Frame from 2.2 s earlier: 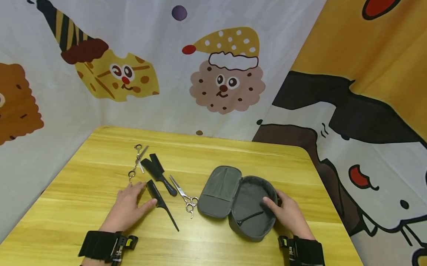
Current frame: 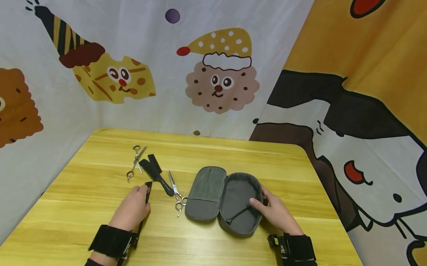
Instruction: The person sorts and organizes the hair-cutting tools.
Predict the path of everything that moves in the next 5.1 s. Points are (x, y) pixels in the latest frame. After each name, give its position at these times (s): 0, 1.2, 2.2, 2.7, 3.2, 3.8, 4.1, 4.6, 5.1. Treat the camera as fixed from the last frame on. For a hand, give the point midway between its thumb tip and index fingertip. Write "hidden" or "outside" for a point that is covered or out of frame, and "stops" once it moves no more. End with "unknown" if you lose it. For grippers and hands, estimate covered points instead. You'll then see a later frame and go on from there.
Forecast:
gray zippered case: (225, 200) (225, 200) (225, 200) (224, 200) (227, 201) (219, 189) (219, 190) (221, 192) (222, 192)
black rat-tail comb: (146, 203) (189, 197) (262, 173) (249, 178) (248, 178) (242, 179) (241, 188) (237, 189) (236, 190)
left hand: (149, 199) (184, 188) (187, 190) (192, 198) (196, 193) (193, 196) (195, 198) (197, 200) (198, 202)
right hand: (258, 191) (234, 202) (260, 190) (257, 202) (254, 201) (253, 201) (253, 202) (249, 202) (248, 204)

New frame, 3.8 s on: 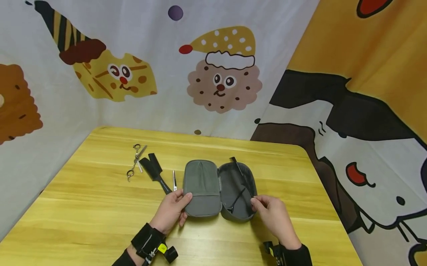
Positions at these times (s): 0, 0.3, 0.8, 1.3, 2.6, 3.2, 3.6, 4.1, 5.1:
black rat-tail comb: (244, 180) (242, 188) (238, 189) (237, 190) (236, 194) stops
left hand: (194, 196) (195, 198) (198, 200) (199, 202) stops
right hand: (254, 202) (254, 203) (250, 203) (249, 205) (243, 209) (242, 210) (241, 211) (241, 214) (243, 217)

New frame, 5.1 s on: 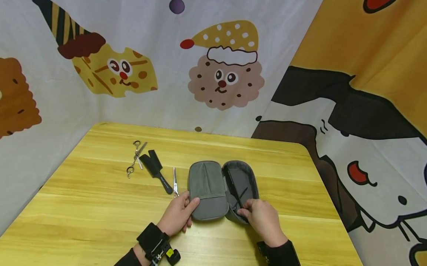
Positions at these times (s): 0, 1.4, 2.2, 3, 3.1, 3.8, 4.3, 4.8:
left hand: (202, 200) (203, 201) (202, 200) (192, 194) (190, 194) (188, 195) (184, 190) (183, 194)

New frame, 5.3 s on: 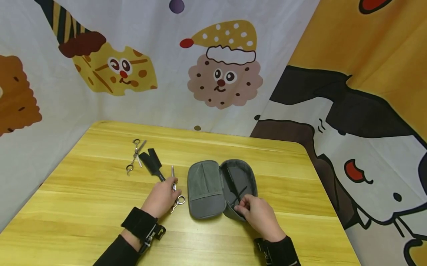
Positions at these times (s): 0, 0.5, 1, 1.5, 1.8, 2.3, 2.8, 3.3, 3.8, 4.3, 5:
silver hair-cutting scissors: (174, 188) (173, 187) (172, 187) (170, 188) (169, 189) (174, 190) (181, 186) (184, 190) (181, 192) stops
left hand: (180, 187) (178, 188) (179, 190) (175, 190) (174, 189) (173, 191) (184, 188) (188, 189) (186, 191) (188, 192) (185, 191)

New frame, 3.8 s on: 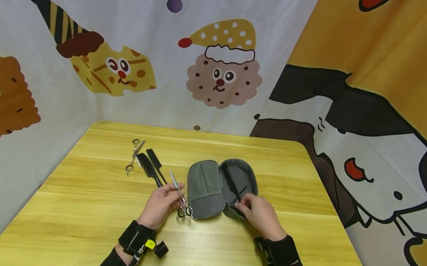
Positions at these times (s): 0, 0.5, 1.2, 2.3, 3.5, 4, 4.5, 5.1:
silver hair-cutting scissors: (180, 193) (183, 195) (180, 194) (186, 197) (204, 204) (211, 195) (224, 184) (233, 205)
left hand: (186, 191) (188, 192) (184, 191) (192, 196) (208, 203) (190, 190) (202, 199) (204, 200)
right hand: (241, 208) (241, 206) (245, 199) (228, 204) (224, 211) (231, 201) (244, 198) (252, 219)

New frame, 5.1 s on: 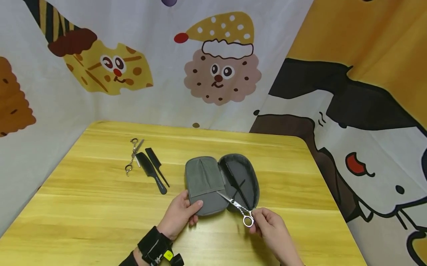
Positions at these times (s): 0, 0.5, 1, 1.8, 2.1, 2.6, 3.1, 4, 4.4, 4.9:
silver hair-cutting scissors: (234, 203) (227, 200) (226, 196) (221, 194) (219, 195) (219, 197) (216, 195) stops
left hand: (205, 198) (204, 199) (206, 200) (207, 202) (207, 203) (209, 206) (207, 204) (195, 199) (169, 193) (136, 185)
right hand: (253, 216) (242, 210) (240, 209) (234, 208) (227, 211) (225, 210) (222, 207) (227, 205) stops

